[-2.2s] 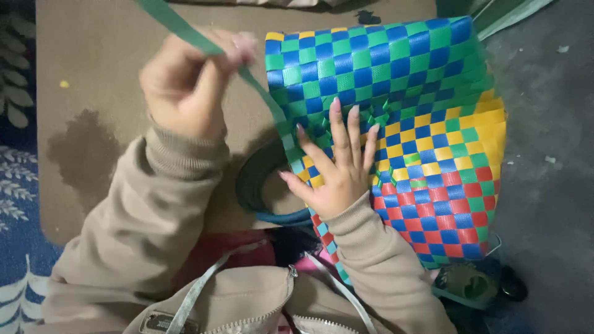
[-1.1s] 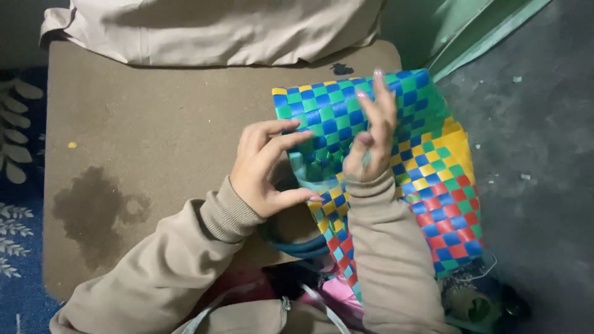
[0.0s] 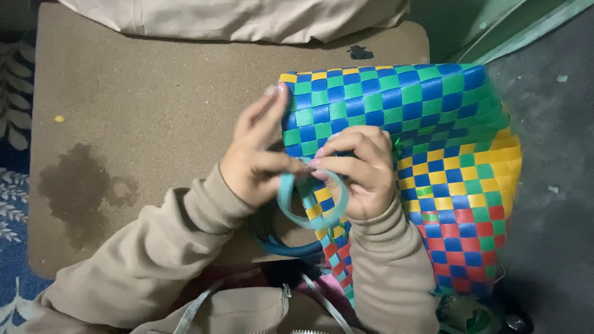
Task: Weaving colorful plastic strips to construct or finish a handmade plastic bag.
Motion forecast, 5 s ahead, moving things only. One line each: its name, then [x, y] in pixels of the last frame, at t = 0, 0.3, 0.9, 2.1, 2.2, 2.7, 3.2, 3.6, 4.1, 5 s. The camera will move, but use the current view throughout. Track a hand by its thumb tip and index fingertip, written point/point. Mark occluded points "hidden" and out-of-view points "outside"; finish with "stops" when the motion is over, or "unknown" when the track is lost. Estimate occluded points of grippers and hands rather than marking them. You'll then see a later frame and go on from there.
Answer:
light turquoise plastic strip: [314, 221] [312, 229] [317, 232] [291, 198] [286, 186] [295, 213] [300, 205] [283, 203] [300, 210] [303, 216]
left hand: [301, 176]/[308, 171] [312, 183]/[313, 182] [310, 182]/[308, 181] [280, 198]/[306, 178] [284, 173]/[290, 155] [240, 139]/[267, 108] [296, 137]/[291, 91] [292, 132]/[282, 87] [292, 134]/[293, 119] [242, 88]/[242, 86]
right hand: [318, 171]/[312, 164] [312, 166]/[308, 158] [307, 180]/[303, 169] [303, 151]/[299, 152] [308, 160]/[303, 161] [304, 151]/[300, 155] [311, 174]/[308, 162] [298, 174]/[287, 172] [306, 175]/[298, 167] [301, 179]/[292, 170]

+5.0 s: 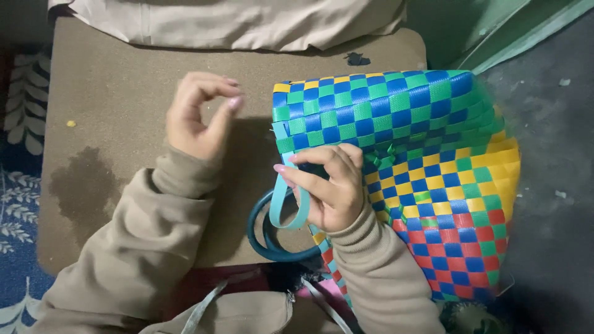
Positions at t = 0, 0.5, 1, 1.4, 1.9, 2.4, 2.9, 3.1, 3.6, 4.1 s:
multicolored checkered woven plastic bag: [397, 181] [399, 181] [398, 177] [398, 178] [397, 177] [397, 177] [396, 176] [395, 178] [399, 186] [392, 192]
light turquoise plastic strip: [291, 218] [293, 218] [280, 137] [280, 131] [262, 97] [247, 114] [191, 112] [227, 181] [248, 74] [184, 115]
left hand: [235, 95]/[235, 93] [280, 137]/[268, 136] [252, 109]/[242, 95] [284, 133]/[285, 123] [278, 132]/[279, 126] [251, 109]/[249, 106] [211, 109]/[210, 106] [260, 135]/[260, 120] [272, 126]/[275, 116] [258, 158]/[269, 140]
right hand: [290, 182]/[281, 173] [283, 186]/[280, 182] [285, 178]/[277, 174] [286, 175]/[276, 172] [307, 168]/[272, 165] [303, 166]/[269, 161] [301, 169]/[274, 168] [298, 168]/[272, 170] [321, 158]/[311, 139] [322, 151]/[330, 124]

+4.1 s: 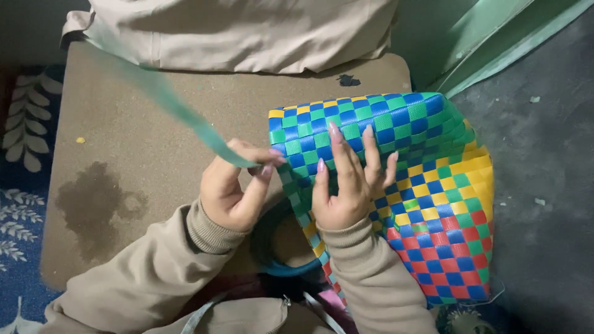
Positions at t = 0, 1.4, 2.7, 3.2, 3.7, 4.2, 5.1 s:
light turquoise plastic strip: [204, 130] [241, 112] [294, 211] [299, 213] [315, 191] [317, 220] [318, 225]
left hand: [267, 166]/[277, 150] [252, 154]/[232, 111] [285, 150]/[288, 133] [295, 176]/[294, 133] [305, 176]/[299, 145] [314, 181]/[312, 151] [312, 183]/[309, 150]
right hand: [322, 161]/[329, 137] [320, 160]/[317, 137] [306, 183]/[291, 172] [305, 185]/[277, 179] [319, 144]/[306, 141] [314, 174]/[316, 175] [313, 174]/[314, 188]

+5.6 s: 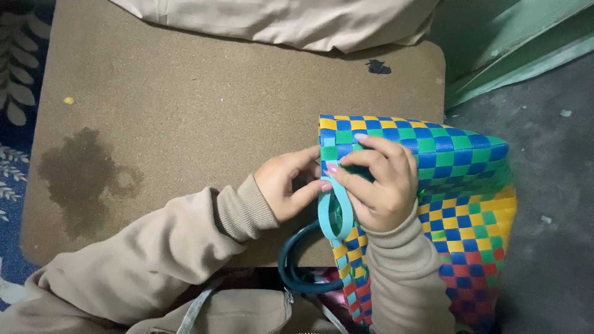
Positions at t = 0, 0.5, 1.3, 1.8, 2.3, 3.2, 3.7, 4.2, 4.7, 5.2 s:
multicolored checkered woven plastic bag: [422, 212] [426, 214] [425, 218] [441, 235] [429, 226] [428, 217] [430, 225] [415, 257] [405, 273] [405, 268]
light turquoise plastic strip: [337, 223] [341, 227] [337, 200] [342, 198] [336, 193] [337, 193] [343, 183] [321, 218] [272, 145] [303, 122]
left hand: [331, 185]/[332, 151] [338, 185]/[333, 119] outside/[425, 320] outside [441, 283]/[468, 267] [318, 132]/[311, 102] [328, 148]/[332, 116] [331, 164]/[321, 164] [246, 87]/[242, 102] [332, 159]/[331, 173]
right hand: [338, 170]/[333, 176] [337, 190]/[336, 186] [337, 178]/[336, 175] [346, 179]/[345, 175] [336, 177]/[342, 172] [342, 176]/[340, 166] [335, 162]/[340, 130] [331, 221]/[334, 174] [313, 235]/[315, 201] [330, 227]/[320, 197]

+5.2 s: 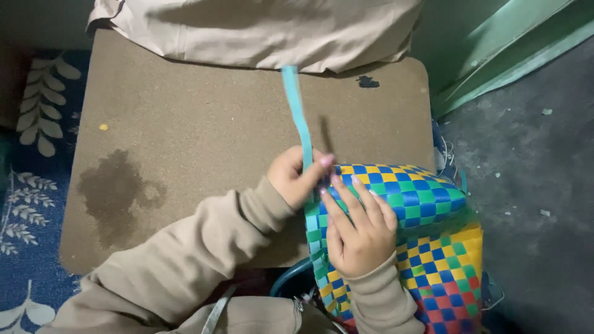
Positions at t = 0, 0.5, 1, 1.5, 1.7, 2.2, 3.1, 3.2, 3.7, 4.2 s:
multicolored checkered woven plastic bag: [399, 246] [418, 246] [409, 241] [418, 236] [416, 234] [415, 239] [410, 228] [411, 227] [405, 221] [402, 220]
light turquoise plastic strip: [302, 130] [305, 127] [351, 145] [334, 191] [333, 207] [352, 185] [376, 201] [377, 202] [367, 216] [366, 222]
left hand: [328, 159]/[329, 172] [295, 144]/[305, 125] [306, 158]/[313, 125] [328, 191]/[324, 130] [324, 197]/[343, 166] [330, 173]/[339, 164] [342, 184]/[345, 177] [341, 185]/[345, 180] [340, 192]/[337, 134] [331, 194]/[337, 137]
right hand: [331, 216]/[321, 191] [337, 169]/[344, 137] [316, 152]/[323, 119] [319, 192]/[304, 149] [316, 200]/[294, 161] [353, 147]/[356, 145] [358, 177]/[357, 173] [359, 177]/[357, 173] [366, 200]/[359, 198] [360, 204]/[358, 205]

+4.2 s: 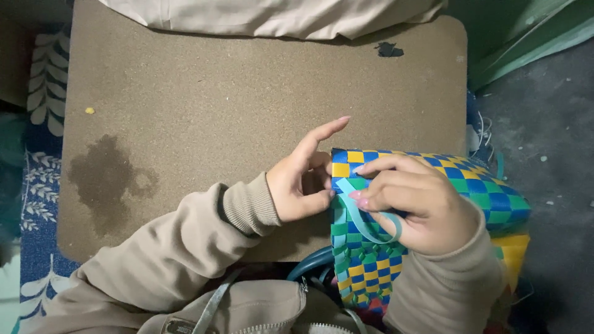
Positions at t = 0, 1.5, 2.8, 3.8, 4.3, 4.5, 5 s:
multicolored checkered woven plastic bag: [418, 232] [421, 233] [422, 237] [437, 232] [443, 227] [445, 222] [435, 223]
light turquoise plastic strip: [371, 232] [336, 201] [331, 209] [347, 193] [330, 175] [330, 202] [365, 145]
left hand: [333, 191]/[344, 122] [331, 151]/[314, 147] [340, 160]/[327, 163] [333, 154]/[345, 148] [313, 186]/[343, 184] [322, 236]/[350, 246] [345, 186]/[322, 129]
right hand: [364, 210]/[363, 210] [338, 222]/[350, 204] [326, 224]/[324, 204] [362, 171]/[337, 150] [339, 186]/[328, 158] [348, 174]/[329, 151] [344, 172]/[332, 152]

